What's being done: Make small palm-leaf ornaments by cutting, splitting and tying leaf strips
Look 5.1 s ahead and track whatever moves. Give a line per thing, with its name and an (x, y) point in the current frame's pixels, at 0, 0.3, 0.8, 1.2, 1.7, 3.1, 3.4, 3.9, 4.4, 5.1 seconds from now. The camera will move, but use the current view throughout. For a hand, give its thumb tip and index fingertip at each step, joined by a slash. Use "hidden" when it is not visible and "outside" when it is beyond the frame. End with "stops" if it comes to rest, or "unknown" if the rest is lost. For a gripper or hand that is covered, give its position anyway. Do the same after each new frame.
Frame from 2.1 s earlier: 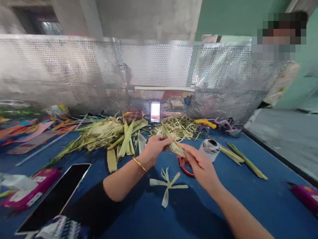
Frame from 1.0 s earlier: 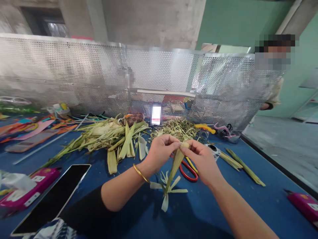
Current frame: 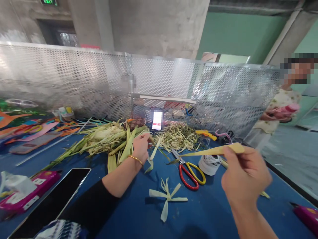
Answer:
wide pale green leaf strip: (219, 151) (236, 145) (192, 150) (183, 156) (191, 159) (196, 154) (196, 152) (195, 151) (186, 162) (186, 159)
left hand: (150, 133)/(150, 136) (155, 128)/(154, 130) (188, 139)/(187, 148) (187, 147)/(190, 151) (192, 159)/(187, 169) (189, 163)/(187, 164) (190, 163)/(189, 163) (188, 159)/(187, 160) unknown
right hand: (226, 147)/(230, 148) (243, 144)/(247, 147) (197, 160)/(193, 160) (187, 166)/(180, 163) (188, 155)/(193, 161) (195, 154)/(198, 154) (193, 153)/(195, 154) (190, 156)/(194, 161) (188, 164)/(187, 166) (189, 156)/(188, 161)

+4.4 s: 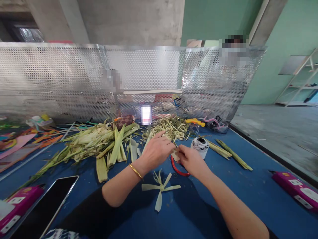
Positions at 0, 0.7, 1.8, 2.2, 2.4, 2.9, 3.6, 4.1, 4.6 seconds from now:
wide pale green leaf strip: (175, 152) (174, 150) (156, 135) (157, 134) (159, 135) (158, 134) (157, 137) (164, 138) (169, 141)
red and yellow handled scissors: (177, 164) (177, 164) (176, 152) (174, 156) (173, 157) (174, 156) (176, 155) (177, 160) (178, 161)
right hand: (178, 154)/(176, 156) (177, 146)/(177, 152) (171, 156)/(172, 146) (166, 157)/(169, 150) (165, 156)/(168, 150) (166, 153)/(167, 152) (176, 156)/(179, 151) (179, 153)/(178, 154) (175, 146)/(177, 155)

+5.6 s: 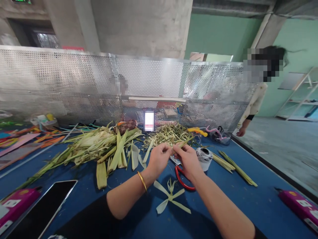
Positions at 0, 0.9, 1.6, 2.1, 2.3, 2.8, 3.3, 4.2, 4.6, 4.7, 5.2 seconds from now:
wide pale green leaf strip: (177, 147) (178, 153) (176, 152) (178, 152) (177, 152) (160, 153) (152, 149) (158, 154) (170, 151) (175, 154) (179, 143)
red and yellow handled scissors: (182, 172) (182, 172) (182, 172) (182, 172) (182, 172) (180, 167) (181, 162) (181, 164) (185, 172) stops
left hand: (174, 149)/(172, 155) (182, 160)/(173, 163) (173, 154)/(171, 162) (178, 155)/(174, 160) (177, 154)/(174, 159) (166, 148)/(164, 152) (158, 142)/(157, 146) (166, 147)/(165, 150) (174, 155)/(173, 150) (176, 160)/(176, 152) (175, 147)/(170, 140)
right hand: (173, 145)/(175, 148) (180, 149)/(183, 154) (177, 152)/(177, 154) (181, 149)/(180, 157) (180, 149)/(179, 157) (189, 177)/(182, 165) (175, 166)/(175, 158) (181, 163)/(182, 159) (180, 159)/(181, 155) (177, 159)/(178, 158) (184, 153)/(185, 157)

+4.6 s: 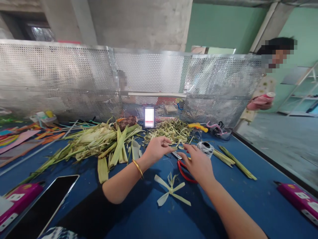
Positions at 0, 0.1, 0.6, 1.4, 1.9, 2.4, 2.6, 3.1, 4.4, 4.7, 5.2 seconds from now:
wide pale green leaf strip: (170, 146) (176, 149) (179, 139) (177, 140) (177, 137) (177, 137) (182, 137) (182, 138) (184, 136) (181, 139) (185, 137)
left hand: (175, 151)/(173, 145) (176, 155)/(176, 147) (175, 143)/(170, 136) (186, 152)/(181, 155) (180, 149)/(179, 152) (180, 151)/(179, 152) (181, 151)/(181, 152) (187, 152)/(182, 152) (182, 149)/(182, 152) (180, 150)/(180, 154) (183, 149)/(183, 154)
right hand: (180, 155)/(181, 151) (177, 154)/(179, 153) (184, 148)/(185, 152) (181, 150)/(183, 154) (183, 152)/(178, 150) stops

